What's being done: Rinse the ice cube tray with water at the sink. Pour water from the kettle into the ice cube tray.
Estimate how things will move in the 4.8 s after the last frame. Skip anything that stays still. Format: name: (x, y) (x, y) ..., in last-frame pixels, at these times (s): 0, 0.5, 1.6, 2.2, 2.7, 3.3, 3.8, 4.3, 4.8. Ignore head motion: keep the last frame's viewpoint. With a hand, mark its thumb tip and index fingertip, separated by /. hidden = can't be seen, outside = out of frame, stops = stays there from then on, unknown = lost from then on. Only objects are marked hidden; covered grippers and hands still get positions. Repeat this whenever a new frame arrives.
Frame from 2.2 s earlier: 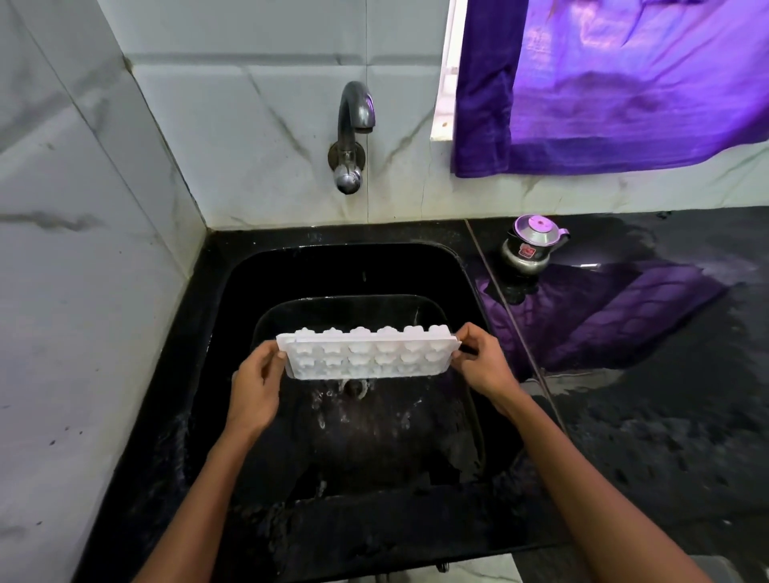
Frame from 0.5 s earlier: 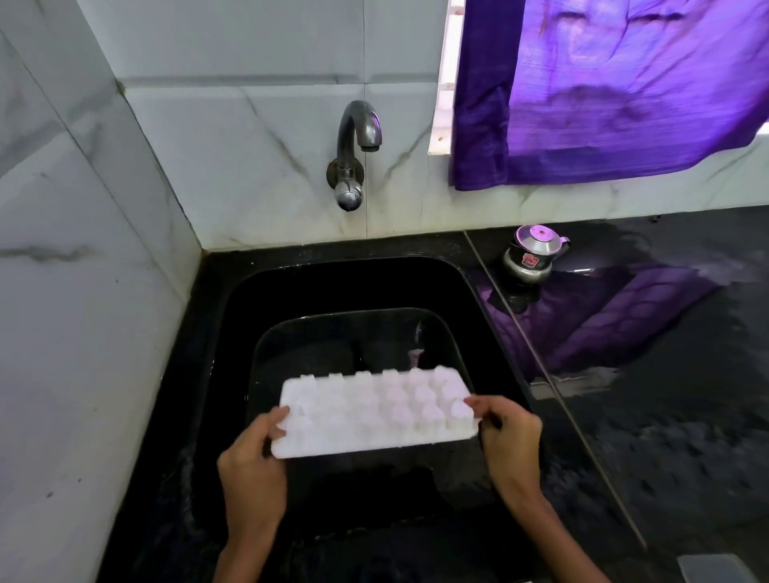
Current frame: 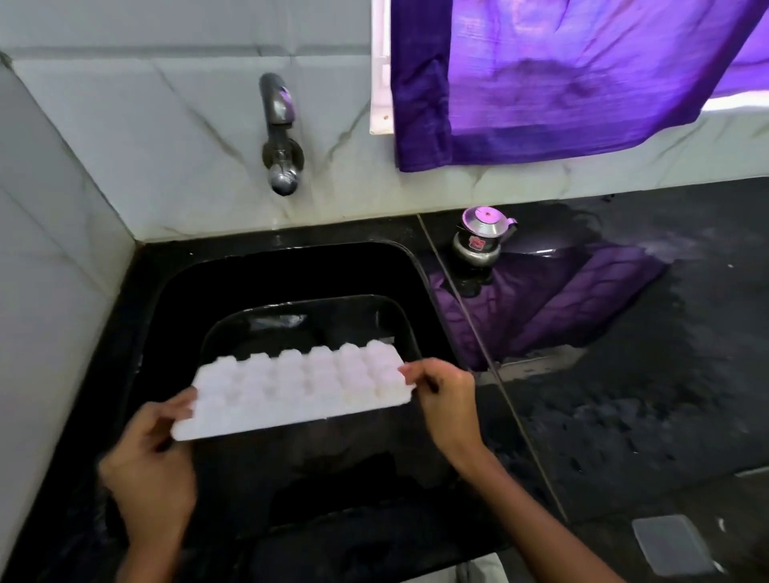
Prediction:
white ice cube tray: (294, 389) (585, 284) (589, 345) (586, 338) stops
small steel kettle with lid: (481, 236) (481, 236) (481, 236) (481, 236) (481, 234) (560, 221) (696, 270) (697, 291) (706, 285)
left hand: (195, 422)/(196, 412) (443, 300)/(436, 274) (514, 355)/(491, 331) (486, 261)/(453, 253) (495, 235)/(472, 235) (582, 217)/(534, 216) (700, 268)/(671, 267) (705, 288)/(682, 290) (708, 289)/(695, 288)
right hand: (423, 384)/(403, 376) (643, 276)/(667, 256) (637, 332)/(626, 324) (571, 224)/(559, 220) (503, 225)/(499, 232) (588, 216)/(583, 226) (740, 259)/(723, 264) (721, 284)/(729, 281) (727, 278)/(734, 273)

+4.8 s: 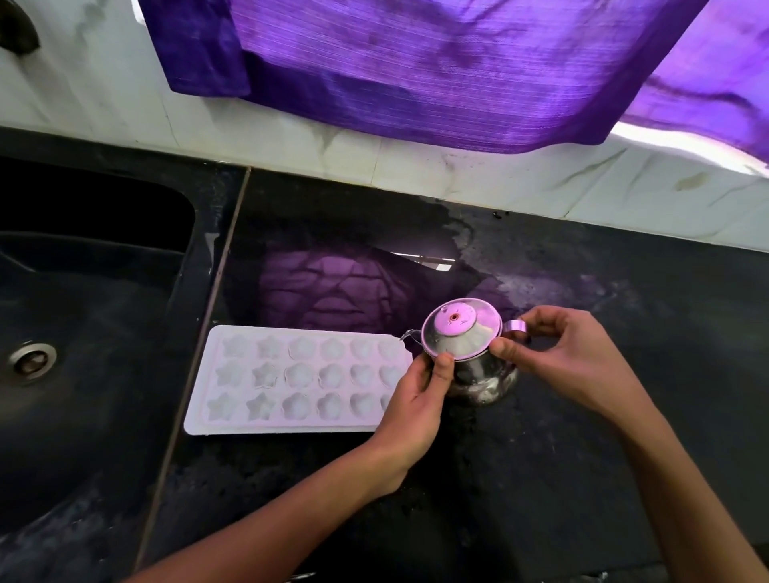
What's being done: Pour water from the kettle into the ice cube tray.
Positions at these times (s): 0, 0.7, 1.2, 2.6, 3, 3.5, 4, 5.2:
small steel kettle with lid: (469, 349) (474, 347) (470, 351) (471, 386) (467, 385) (461, 387) (471, 398) (481, 434)
left hand: (455, 355)/(466, 348) (458, 357)/(472, 342) (461, 392)/(446, 339) (444, 391)/(464, 380) (446, 391)/(466, 373) (435, 388)/(449, 370) (446, 404)/(462, 376) (460, 446)/(478, 411)
right hand: (485, 347)/(508, 342) (495, 340)/(510, 336) (503, 357)/(527, 362) (498, 384)/(506, 362) (491, 382)/(501, 365) (484, 387)/(491, 367) (501, 411)/(509, 393) (511, 442)/(529, 438)

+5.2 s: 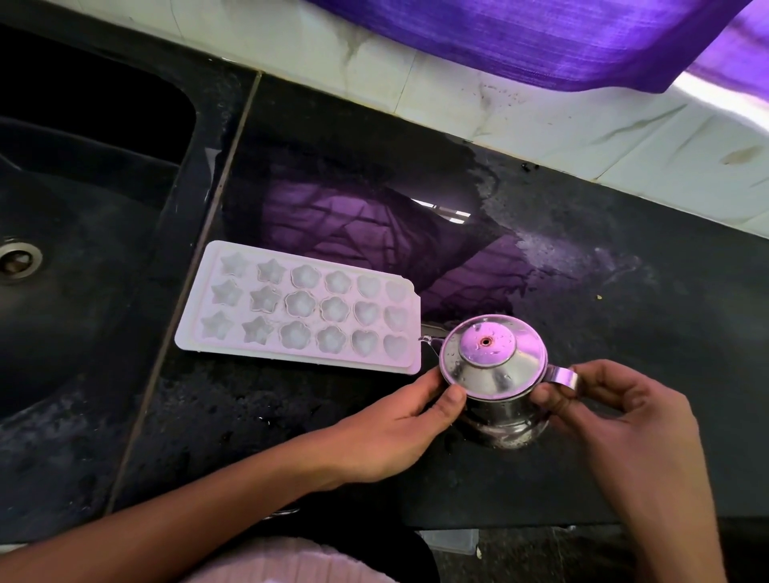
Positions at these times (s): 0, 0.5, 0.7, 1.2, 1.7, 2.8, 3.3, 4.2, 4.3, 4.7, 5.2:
small steel kettle with lid: (496, 379) (504, 372) (504, 359) (459, 301) (451, 294) (453, 316) (456, 318) (468, 313) (466, 322) (464, 341) (468, 342)
left hand: (472, 389)/(493, 357) (478, 379)/(488, 330) (479, 363)/(487, 316) (430, 298)/(444, 277) (421, 292)/(439, 290) (432, 320)/(442, 290) (430, 320)/(441, 291) (457, 327)/(457, 281) (455, 338)/(455, 294) (447, 353)/(444, 315) (450, 352)/(446, 311)
right hand: (523, 392)/(545, 389) (542, 391)/(552, 380) (542, 379)/(554, 369) (486, 303)/(500, 303) (472, 282)/(483, 268) (481, 314)/(495, 292) (480, 314)/(496, 298) (511, 323)/(522, 306) (504, 330)/(517, 307) (491, 340)/(503, 312) (495, 342)/(509, 315)

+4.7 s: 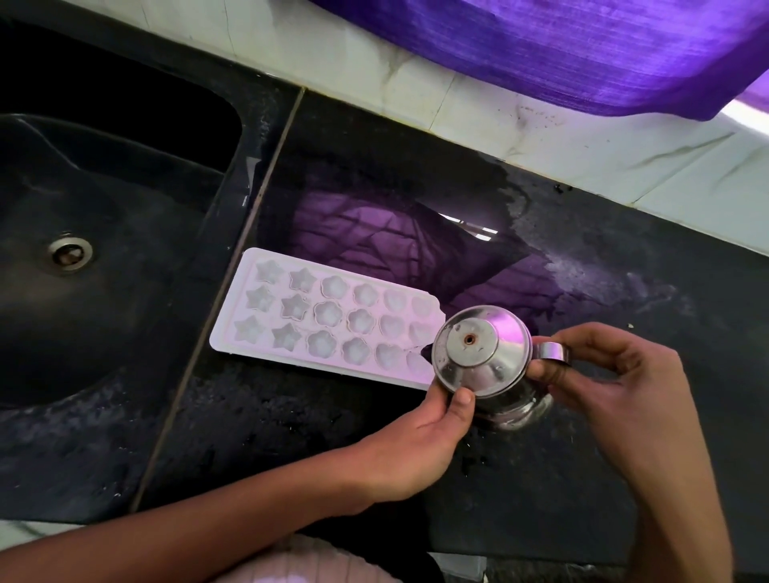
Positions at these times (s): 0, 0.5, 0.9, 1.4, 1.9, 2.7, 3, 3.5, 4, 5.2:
small steel kettle with lid: (490, 364) (495, 366) (496, 360) (470, 310) (446, 298) (448, 294) (447, 306) (451, 319) (453, 321) (448, 344)
left hand: (472, 376)/(470, 336) (477, 375)/(473, 332) (488, 377)/(471, 325) (455, 314)/(459, 273) (417, 292)/(422, 273) unknown
right hand: (518, 366)/(532, 339) (523, 369)/(540, 343) (531, 371)/(544, 344) (507, 311)/(525, 299) (467, 282)/(485, 264) (483, 290)/(501, 269) (483, 303)/(499, 278) (478, 310)/(494, 286) (485, 316)/(501, 292) (490, 332)/(491, 310)

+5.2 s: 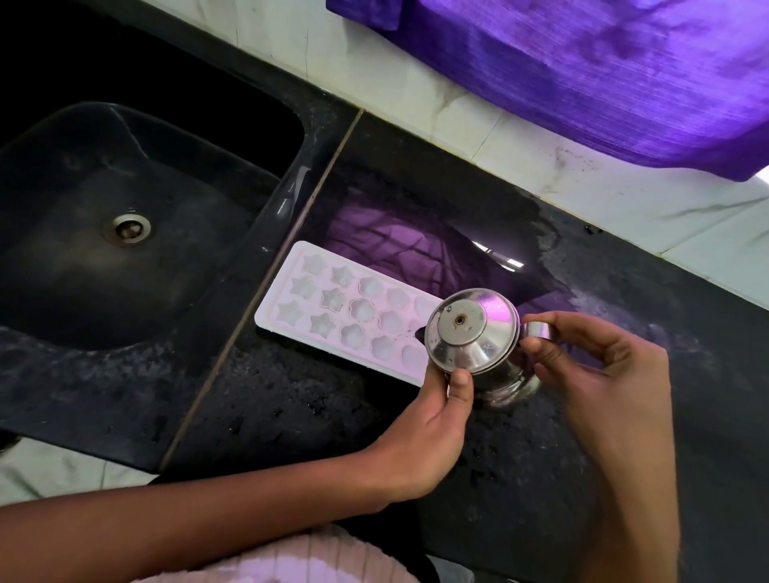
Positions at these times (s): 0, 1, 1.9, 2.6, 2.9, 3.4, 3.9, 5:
small steel kettle with lid: (479, 345) (464, 300) (457, 286) (452, 285) (446, 302) (447, 304) (450, 300) (445, 319)
right hand: (520, 339)/(525, 317) (514, 285)/(509, 273) (492, 266)/(494, 251) (497, 272)/(494, 258) (484, 279)/(483, 265) (481, 280)/(481, 267) (491, 282)/(487, 270) (494, 295)/(476, 281)

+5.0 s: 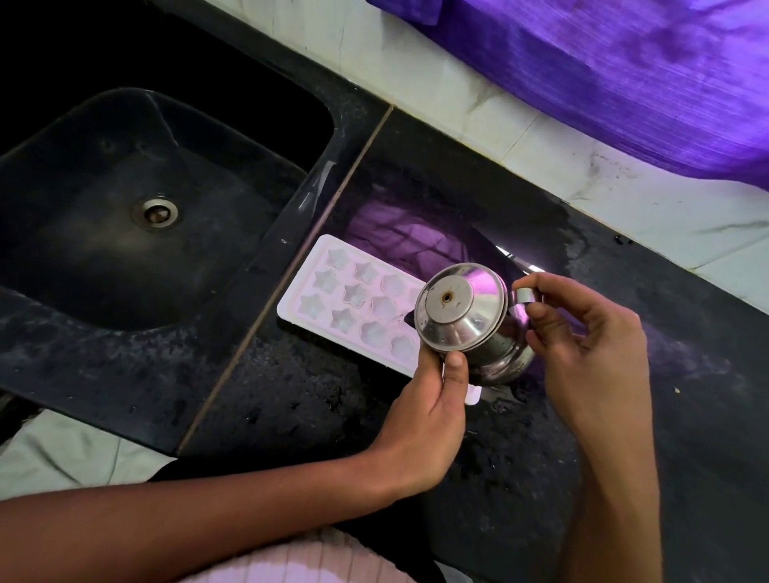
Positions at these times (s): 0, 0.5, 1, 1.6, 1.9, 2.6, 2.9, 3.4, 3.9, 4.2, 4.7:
small steel kettle with lid: (472, 322) (477, 317) (474, 289) (447, 266) (446, 265) (447, 262) (446, 260) (439, 280) (440, 282) (441, 277) (430, 291)
right hand: (526, 301)/(511, 285) (535, 300)/(517, 282) (546, 280)/(531, 263) (487, 241)/(487, 223) (486, 238)/(484, 218) (493, 241)/(491, 219) (502, 246)/(499, 220) (483, 253)/(474, 230) (484, 255)/(475, 230) (495, 259)/(482, 235) (494, 271)/(469, 252)

